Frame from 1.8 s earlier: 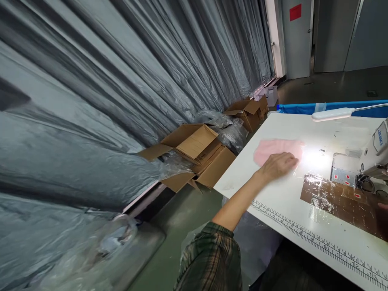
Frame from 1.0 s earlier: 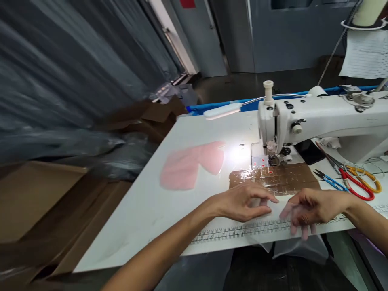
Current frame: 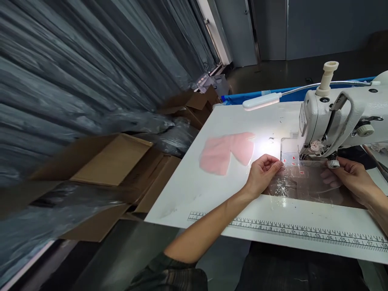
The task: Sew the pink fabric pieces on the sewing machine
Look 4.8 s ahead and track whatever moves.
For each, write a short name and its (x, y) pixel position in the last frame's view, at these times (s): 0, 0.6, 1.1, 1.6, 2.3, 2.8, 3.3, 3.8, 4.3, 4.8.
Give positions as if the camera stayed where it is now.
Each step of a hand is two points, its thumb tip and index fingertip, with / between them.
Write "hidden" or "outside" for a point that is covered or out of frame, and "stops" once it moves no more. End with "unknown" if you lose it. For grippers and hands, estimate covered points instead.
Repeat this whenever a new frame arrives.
sheer pink fabric piece: (306, 179) (306, 179) (301, 178) (298, 189) (302, 184) (303, 183) (298, 183) (315, 184) (290, 194) (288, 181)
left hand: (285, 162)/(279, 165) (280, 156)/(271, 161) (293, 172)/(286, 169) (286, 169)/(285, 170) (290, 168)/(284, 166) (285, 161)/(276, 163) (286, 163)/(279, 165) (298, 204)/(309, 196) (282, 168)/(285, 171) (283, 173)/(280, 157)
right hand: (321, 163)/(324, 165) (323, 160)/(330, 164) (316, 181)/(313, 175) (317, 190)/(320, 195) (312, 176)/(315, 174) unknown

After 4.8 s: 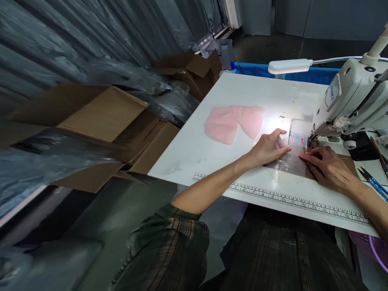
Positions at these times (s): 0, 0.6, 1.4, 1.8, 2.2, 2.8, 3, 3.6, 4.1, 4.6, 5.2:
left hand: (291, 151)/(289, 136) (290, 149)/(286, 137) (289, 154)/(285, 138) (289, 154)/(286, 138) (290, 153)/(286, 138) (287, 148)/(284, 138) (288, 148)/(285, 138) (301, 159)/(302, 155) (301, 152)/(305, 144) (301, 155)/(306, 146) (304, 155)/(307, 145)
right hand: (308, 163)/(297, 157) (312, 160)/(301, 154) (319, 170)/(304, 166) (318, 170)/(303, 168) (321, 164)/(306, 160) (318, 166)/(302, 160) (317, 169)/(302, 167) (317, 170)/(303, 166) (314, 164)/(303, 157) stops

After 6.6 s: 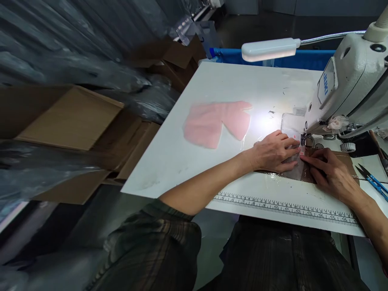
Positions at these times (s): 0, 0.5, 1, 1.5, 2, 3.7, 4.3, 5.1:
sheer pink fabric piece: (295, 163) (296, 156) (294, 146) (294, 132) (294, 133) (293, 120) (292, 118) (298, 99)
left hand: (295, 161)/(298, 151) (299, 153)/(298, 142) (296, 143)/(296, 133) (294, 159)/(294, 161) (293, 163)/(295, 160) (294, 160)/(296, 146) (295, 157)/(299, 141) (302, 97)/(296, 109)
right hand: (311, 165)/(299, 158) (310, 163)/(298, 153) (318, 155)/(308, 146) (318, 148)/(313, 152) (316, 154)/(308, 152) unknown

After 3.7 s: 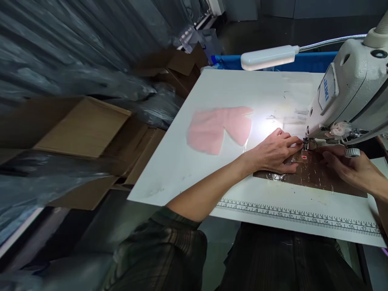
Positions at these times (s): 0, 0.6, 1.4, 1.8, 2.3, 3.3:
sheer pink fabric piece: (295, 124) (294, 121) (299, 102) (283, 101) (269, 122) hidden
left hand: (298, 164)/(299, 149) (298, 161)/(302, 145) (304, 99)/(298, 111) (288, 101)/(287, 89) (272, 111)/(272, 113) (238, 126)/(232, 133)

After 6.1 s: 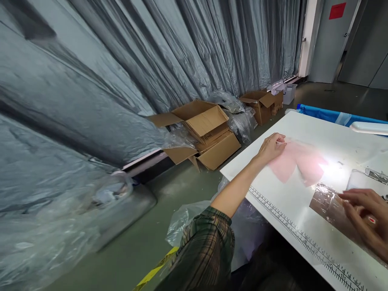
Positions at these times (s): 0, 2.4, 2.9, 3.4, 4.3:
sheer pale pink fabric piece: hidden (368, 242) (368, 242) (368, 242) (370, 229)

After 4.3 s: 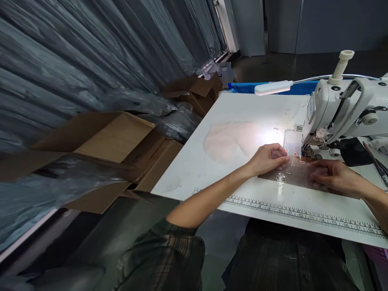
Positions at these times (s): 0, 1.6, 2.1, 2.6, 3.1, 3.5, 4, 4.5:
sheer pale pink fabric piece: (299, 172) (303, 171) (291, 168) stops
left hand: (291, 161)/(285, 160) (293, 167)/(292, 162) (285, 169)/(286, 158) (287, 162)/(283, 151) (288, 161)/(282, 151) (287, 164)/(283, 153) (285, 163)/(283, 153) (286, 159)/(282, 151)
right hand: (307, 178)/(304, 172) (308, 165)/(313, 168) (304, 173)/(296, 167) (308, 170)/(298, 162) (308, 170)/(298, 163) (308, 170)/(297, 164) (313, 170)/(300, 164) (310, 177)/(297, 174)

